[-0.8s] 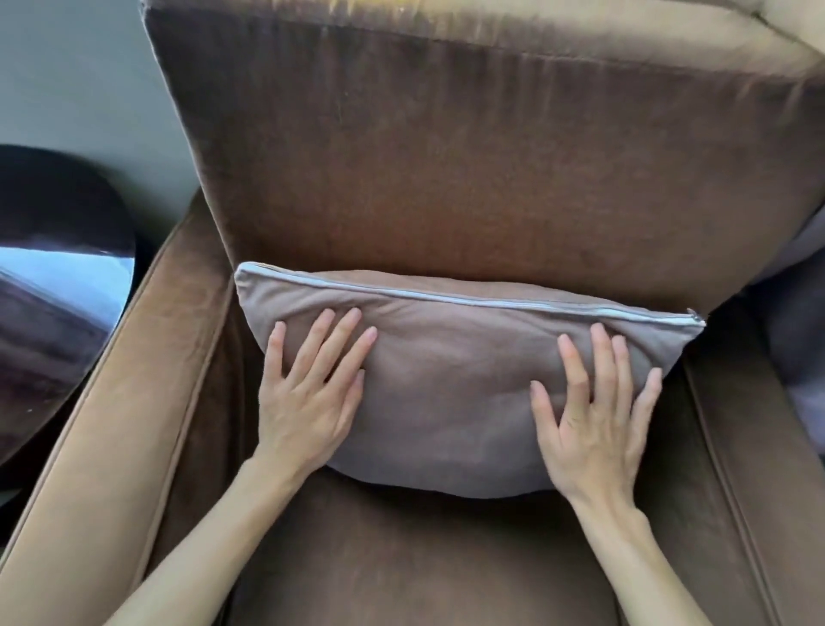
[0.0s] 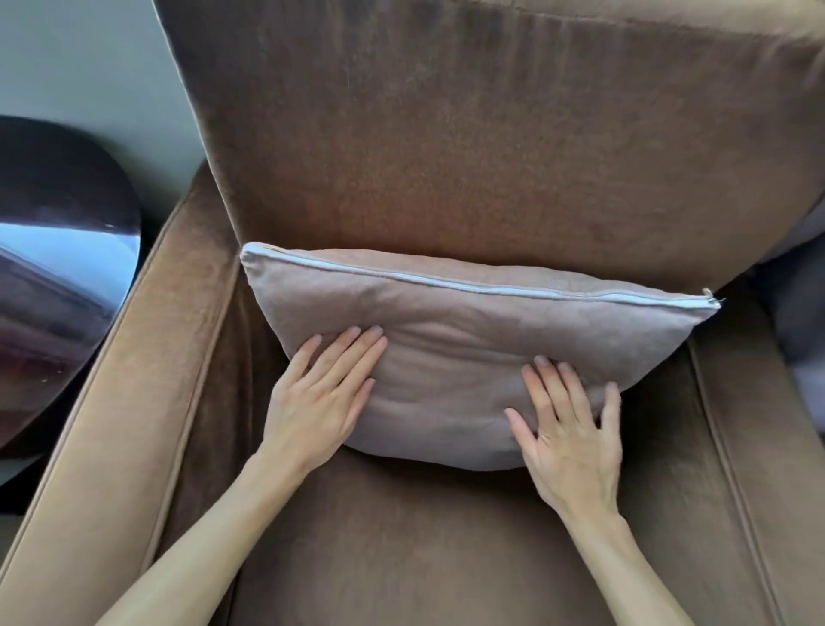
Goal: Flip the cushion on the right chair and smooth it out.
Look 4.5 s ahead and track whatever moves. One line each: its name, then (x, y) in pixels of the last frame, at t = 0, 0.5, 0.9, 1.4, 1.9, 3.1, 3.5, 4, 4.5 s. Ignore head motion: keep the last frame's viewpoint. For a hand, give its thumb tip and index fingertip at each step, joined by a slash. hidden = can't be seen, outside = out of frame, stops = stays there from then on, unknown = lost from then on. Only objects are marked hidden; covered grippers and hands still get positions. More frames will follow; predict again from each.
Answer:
mauve cushion with white zipper: (464, 361) (457, 359) (462, 356) (459, 360) (458, 347) (457, 363) (455, 358) (430, 357) (443, 359)
left hand: (365, 377)/(375, 333) (410, 482)/(417, 460) (400, 427)/(416, 401) (399, 508)/(411, 496) (356, 468)/(371, 437) (343, 274)/(331, 253) (289, 240)/(282, 241) (251, 334)/(282, 353) (289, 365)/(331, 395)
right hand: (516, 410)/(533, 361) (442, 474)/(437, 475) (474, 433)/(464, 405) (459, 507)/(463, 489) (496, 460)/(500, 442) (577, 302)/(578, 286) (666, 303)/(666, 300) (423, 269)/(411, 251) (271, 241)/(258, 241)

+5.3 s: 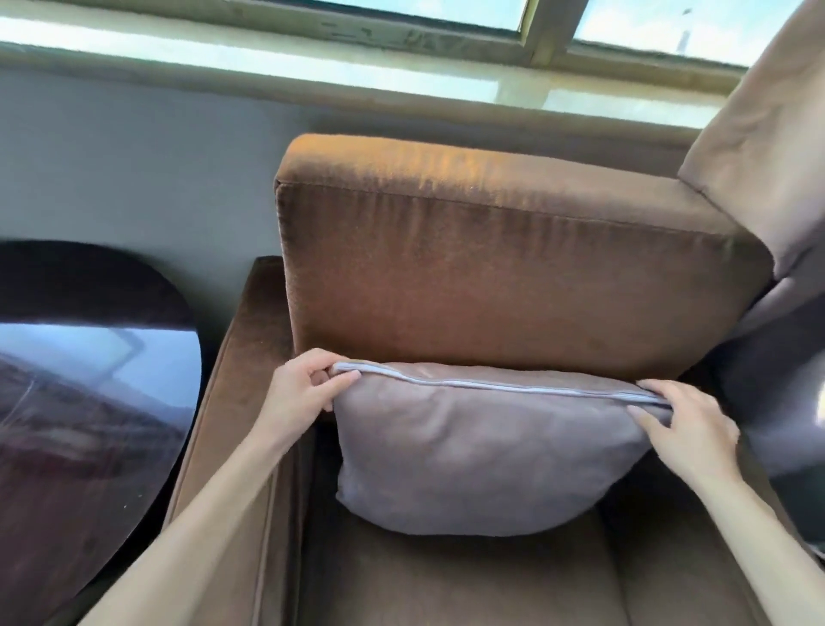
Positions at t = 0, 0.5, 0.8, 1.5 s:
mauve cushion with white zipper: (483, 449) (506, 455) (474, 446) (495, 453)
left hand: (354, 374)/(356, 366) (382, 365)/(398, 350) (663, 414)/(632, 372) (666, 394)/(649, 375)
right hand: (632, 414)/(638, 393) (693, 446)/(679, 417) (593, 532)/(588, 492) (582, 515)/(590, 503)

